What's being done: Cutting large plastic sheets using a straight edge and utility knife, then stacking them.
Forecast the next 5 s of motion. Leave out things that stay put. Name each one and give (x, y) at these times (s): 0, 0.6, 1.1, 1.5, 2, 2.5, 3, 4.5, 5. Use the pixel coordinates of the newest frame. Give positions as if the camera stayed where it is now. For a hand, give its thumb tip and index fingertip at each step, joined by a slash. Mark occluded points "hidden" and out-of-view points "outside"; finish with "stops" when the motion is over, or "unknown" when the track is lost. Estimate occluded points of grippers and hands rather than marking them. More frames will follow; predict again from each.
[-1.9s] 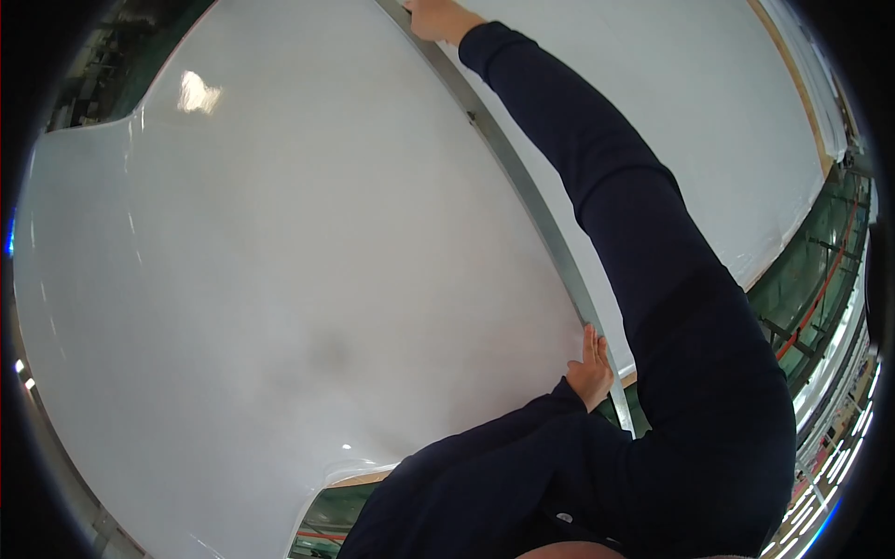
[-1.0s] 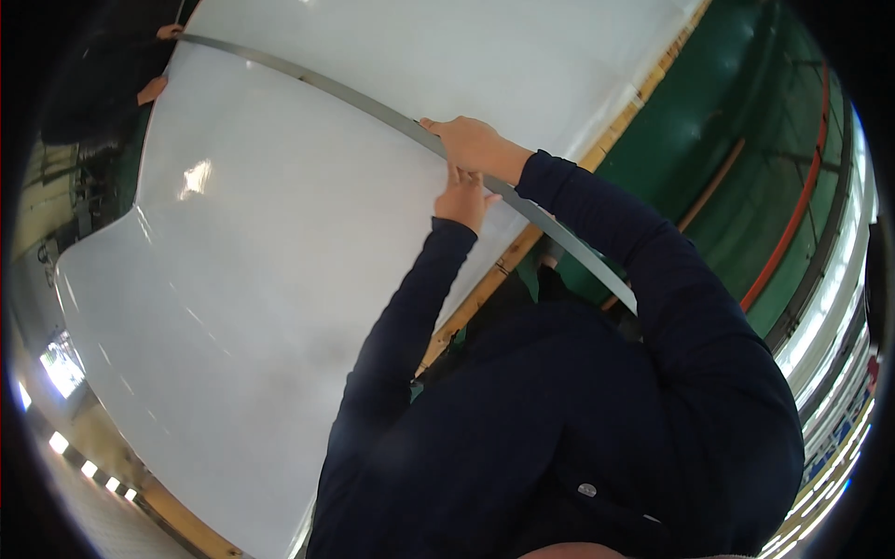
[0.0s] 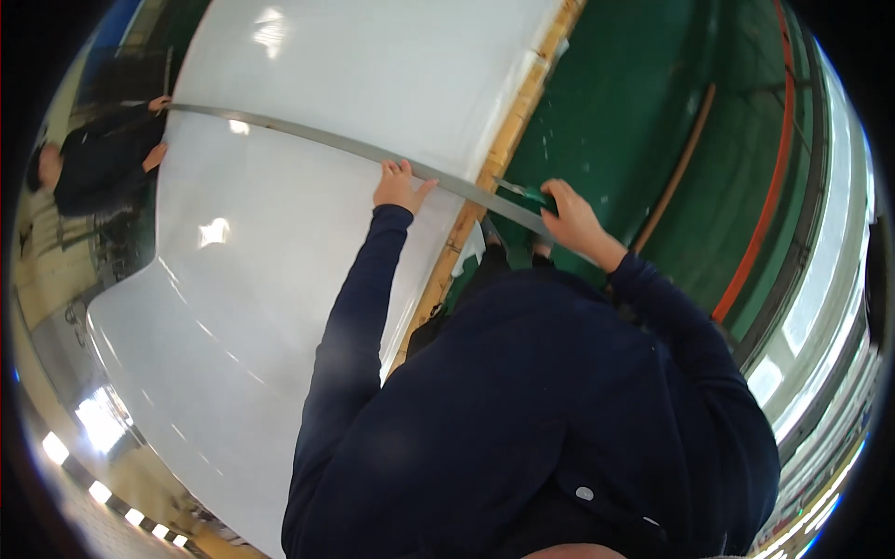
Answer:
long metal straight edge: (273, 123) (273, 136) (276, 117) (282, 107) (280, 121) (281, 127) (284, 127) (304, 128) (286, 127)
green utility knife: (534, 196) (534, 206) (549, 171) (549, 175) (536, 195) stops
large white plastic sheet: (238, 307) (238, 307) (238, 307) (238, 307) (238, 307) (238, 307) (262, 334) (246, 361) (239, 371)
left hand: (436, 183)/(403, 161) (471, 210)/(444, 181) (492, 216)/(469, 178) (492, 215)/(467, 178) (488, 211)/(469, 181) (487, 212)/(468, 181) (466, 205)/(462, 183) (262, 329)/(264, 338) (264, 358)/(266, 359)
right hand: (541, 211)/(545, 190) (535, 218)/(532, 197) (550, 182)/(547, 161) (551, 187)/(549, 165) (536, 205)/(535, 184) stops

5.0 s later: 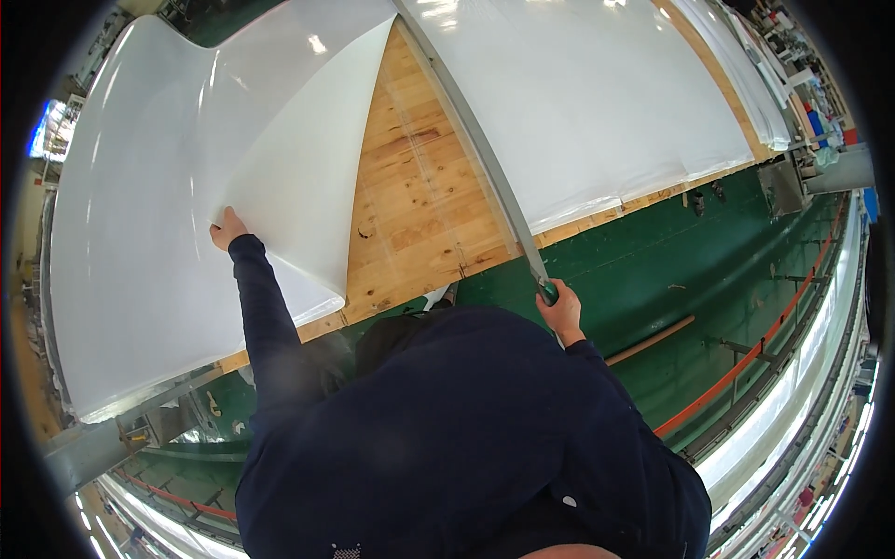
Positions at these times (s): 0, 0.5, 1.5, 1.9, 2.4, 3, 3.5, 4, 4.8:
large white plastic sheet: (189, 196) (199, 195) (248, 171) stops
left hand: (225, 206)/(222, 209) (272, 212)/(261, 210) (452, 265)/(434, 215) (458, 302)/(441, 236) (455, 306)/(443, 237) unknown

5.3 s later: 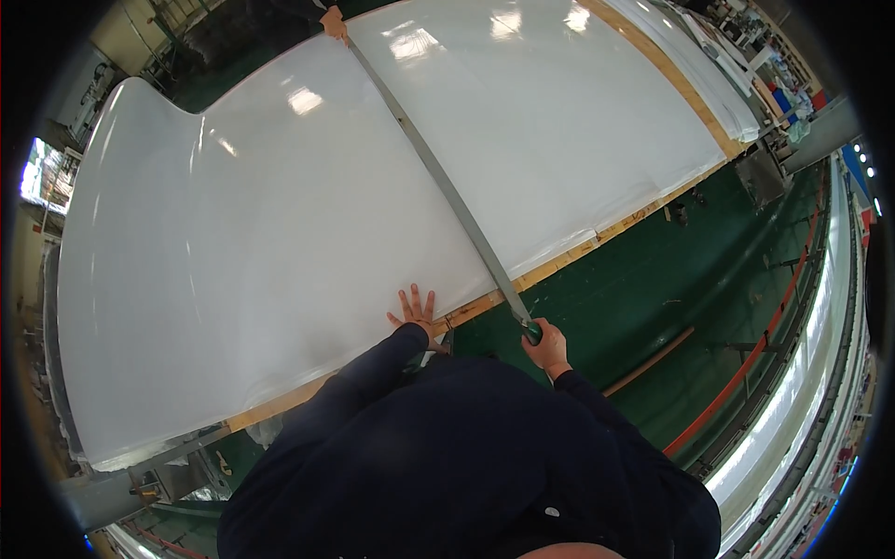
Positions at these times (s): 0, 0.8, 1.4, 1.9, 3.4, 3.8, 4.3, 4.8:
long metal straight edge: (410, 129) (410, 128) (409, 128) (408, 130) (582, 103) (643, 82) (686, 56) (713, 62)
green utility knife: (531, 330) (531, 330) (532, 329) (532, 330) (636, 260) (680, 238) (715, 194) (738, 173)
right hand: (524, 337)/(532, 324) (525, 337)/(532, 324) (525, 337)/(533, 322) (525, 337)/(533, 324) (619, 272)/(623, 264) (667, 249)/(670, 241) (708, 205)/(709, 199) (733, 181)/(734, 176)

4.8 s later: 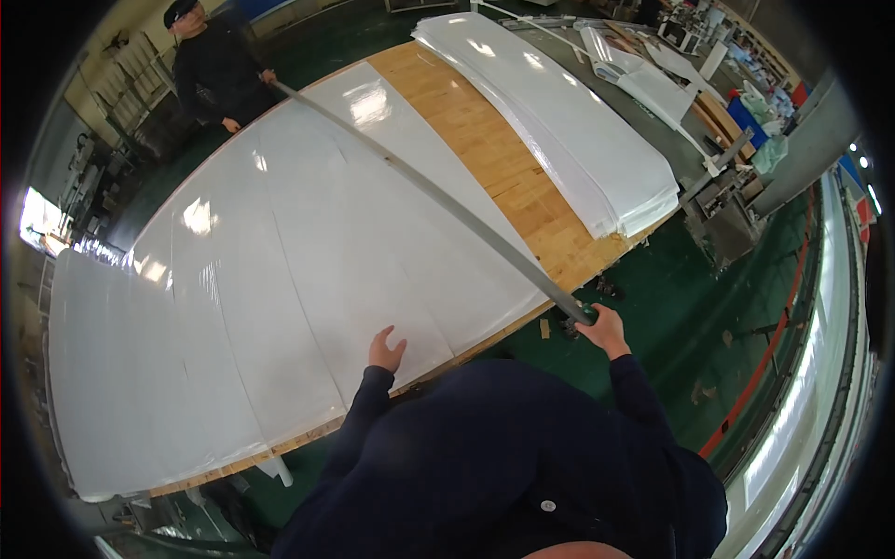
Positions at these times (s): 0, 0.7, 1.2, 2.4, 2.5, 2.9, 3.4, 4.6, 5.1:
long metal straight edge: (400, 166) (479, 146) (482, 133) (450, 138) stops
green utility knife: (585, 313) (614, 309) (569, 272) (577, 238) stops
white plastic strip: (193, 300) (193, 300) (193, 300) (215, 352) (215, 351) (166, 350) (197, 314) (191, 321) (261, 292)
left hand: (404, 341)/(391, 327) (414, 366)/(388, 347) (435, 369)/(391, 345) (259, 440)/(268, 441) (248, 437)/(257, 435) (159, 443)/(159, 436) (246, 455)/(248, 455) (218, 472)/(218, 467) (329, 411)/(334, 421)
right hand: (579, 325)/(593, 307) (608, 317)/(622, 302) (566, 279)/(570, 269) (528, 242)/(525, 229) (511, 245)/(508, 232) (497, 271)/(493, 259) (495, 289)/(491, 271) (494, 275)/(495, 267) (493, 276)/(493, 267)

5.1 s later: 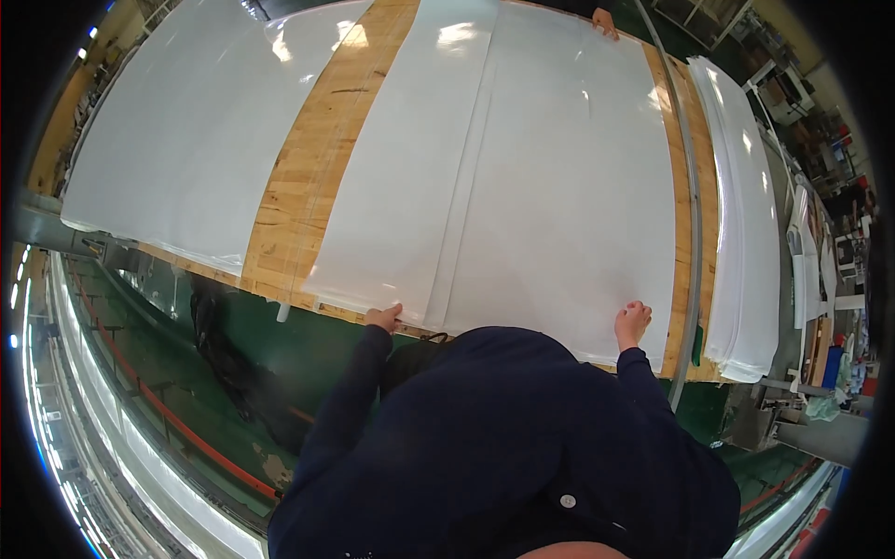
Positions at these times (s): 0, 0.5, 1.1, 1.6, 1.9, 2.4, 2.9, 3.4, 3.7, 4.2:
white plastic strip: (413, 147) (431, 150) (484, 111) (433, 156) (408, 166) (416, 156) (408, 109) (389, 71) (376, 74) (357, 67)
white plastic strip: (466, 182) (466, 182) (466, 182) (466, 182) (466, 182) (420, 170) (416, 117) (403, 78) (388, 79) (370, 71)
left hand: (401, 305)/(396, 316) (389, 285)/(381, 304) (425, 194)/(382, 210) (369, 274)/(356, 287) (366, 305)/(359, 318) (376, 294)/(376, 303) (289, 243)/(289, 233) (236, 234)/(243, 234) (233, 233)/(239, 232) (200, 219)/(202, 209)
right hand: (625, 313)/(630, 307) (616, 311)/(624, 297) (483, 280)/(476, 254) (484, 275)/(478, 251) (467, 289)/(457, 261) (475, 297)/(463, 269) (493, 307)/(494, 270) (523, 290)/(525, 254) unknown

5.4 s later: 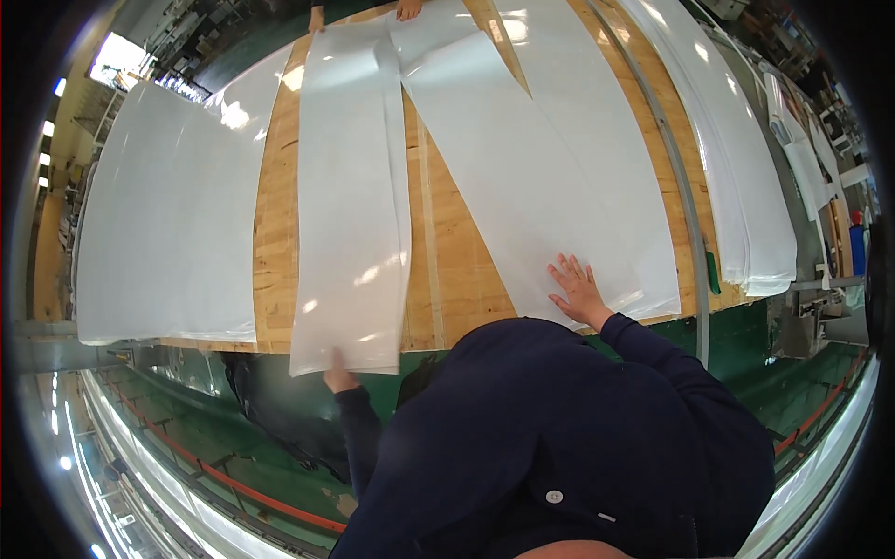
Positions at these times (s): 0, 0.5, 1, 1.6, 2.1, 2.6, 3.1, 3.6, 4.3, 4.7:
green utility knife: (712, 271) (712, 271) (712, 271) (714, 253) (568, 172) (457, 113) (443, 93) (421, 63) (413, 52) (414, 52)
white plastic strip: (350, 175) (360, 185) (358, 191) (360, 180) (372, 170) (372, 170) (371, 155) (369, 161) (368, 176) (369, 179)
white plastic strip: (397, 182) (375, 195) (382, 198) (418, 171) (424, 175) (424, 175) (424, 175) (424, 175) hidden hidden
white plastic strip: (503, 175) (458, 110) stops
left hand: (334, 349)/(334, 347) (376, 359)/(383, 361) (372, 353)/(385, 352) (390, 357)/(392, 369) (370, 294)/(343, 294) (423, 125)/(421, 112) (418, 100)/(411, 89) (414, 92)/(414, 87) stops
right hand: (553, 297)/(550, 266) (554, 298)/(550, 272) (655, 254)/(655, 247) (708, 259)/(713, 260) (569, 183)/(570, 179) (469, 120)/(470, 109) (453, 99)/(454, 91) (431, 66)/(429, 60) (419, 50)/(420, 53) (417, 52)/(420, 56)

